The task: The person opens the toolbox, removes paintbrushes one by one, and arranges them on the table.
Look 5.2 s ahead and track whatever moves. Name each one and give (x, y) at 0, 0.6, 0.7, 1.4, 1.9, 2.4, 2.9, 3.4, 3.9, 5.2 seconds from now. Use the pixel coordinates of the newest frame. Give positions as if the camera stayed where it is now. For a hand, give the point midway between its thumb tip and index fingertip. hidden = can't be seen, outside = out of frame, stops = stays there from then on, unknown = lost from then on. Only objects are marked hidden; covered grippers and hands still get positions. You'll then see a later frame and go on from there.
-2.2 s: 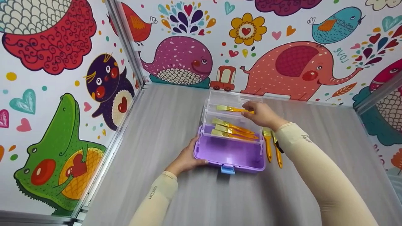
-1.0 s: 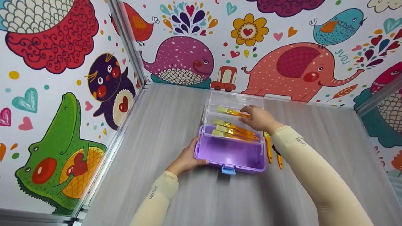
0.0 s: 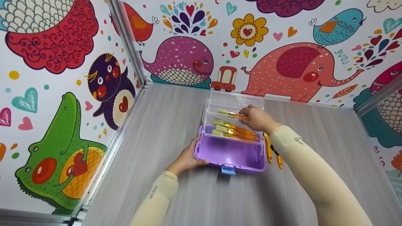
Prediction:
orange-handled paintbrush: (237, 115) (238, 115) (238, 115) (239, 114) (239, 111) (244, 108) (259, 108) (277, 113) (292, 130) (286, 146)
right hand: (239, 120) (241, 120) (241, 120) (242, 119) (243, 116) (248, 113) (263, 114) (281, 121) (293, 136) (286, 151)

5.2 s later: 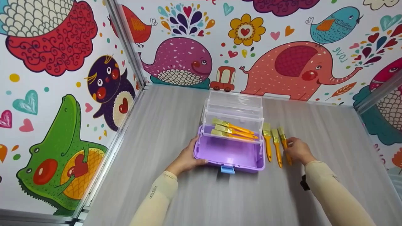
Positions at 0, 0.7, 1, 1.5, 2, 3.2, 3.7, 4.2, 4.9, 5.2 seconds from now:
right hand: (286, 150) (284, 151) (285, 151) (287, 152) (288, 152) (289, 153) (293, 148) (288, 136) (257, 126) (247, 129)

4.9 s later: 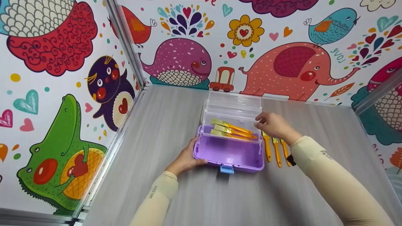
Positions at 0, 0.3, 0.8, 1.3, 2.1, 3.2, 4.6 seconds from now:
orange-handled paintbrush: (230, 136) (230, 136) (230, 136) (230, 135) (230, 135) (232, 135) (244, 126)
right hand: (256, 126) (246, 129) (238, 134) (233, 137) (234, 142) (234, 142) (247, 132)

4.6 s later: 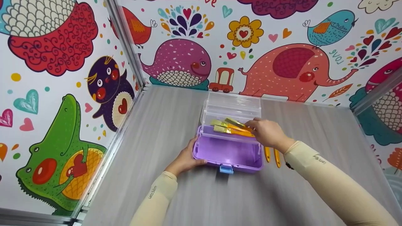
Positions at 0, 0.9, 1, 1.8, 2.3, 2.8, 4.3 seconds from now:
orange-handled paintbrush: (244, 127) (289, 130) (293, 133) (296, 144) (293, 146) stops
right hand: (247, 133) (290, 137) (292, 139) (296, 149) (293, 151) (292, 152) (296, 152)

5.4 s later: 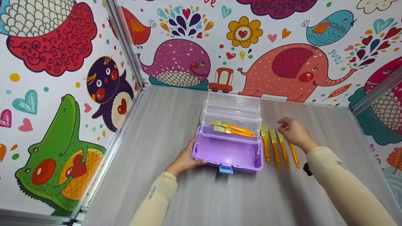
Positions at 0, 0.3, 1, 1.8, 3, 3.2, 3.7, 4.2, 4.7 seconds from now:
right hand: (277, 129) (256, 130) (238, 132) (236, 136) (234, 141) (234, 141) (233, 142) (233, 141) (235, 139)

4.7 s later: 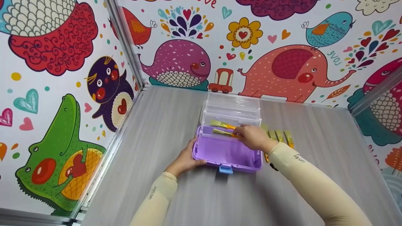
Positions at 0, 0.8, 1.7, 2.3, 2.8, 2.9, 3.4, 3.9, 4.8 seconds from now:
orange-handled paintbrush: (234, 135) (250, 127) (281, 131) (296, 133) (308, 137) (309, 137) (313, 140) (315, 143) (307, 146)
right hand: (235, 139) (255, 134) (283, 139) (299, 142) (310, 146) (311, 146) (314, 148) (314, 151) (309, 153)

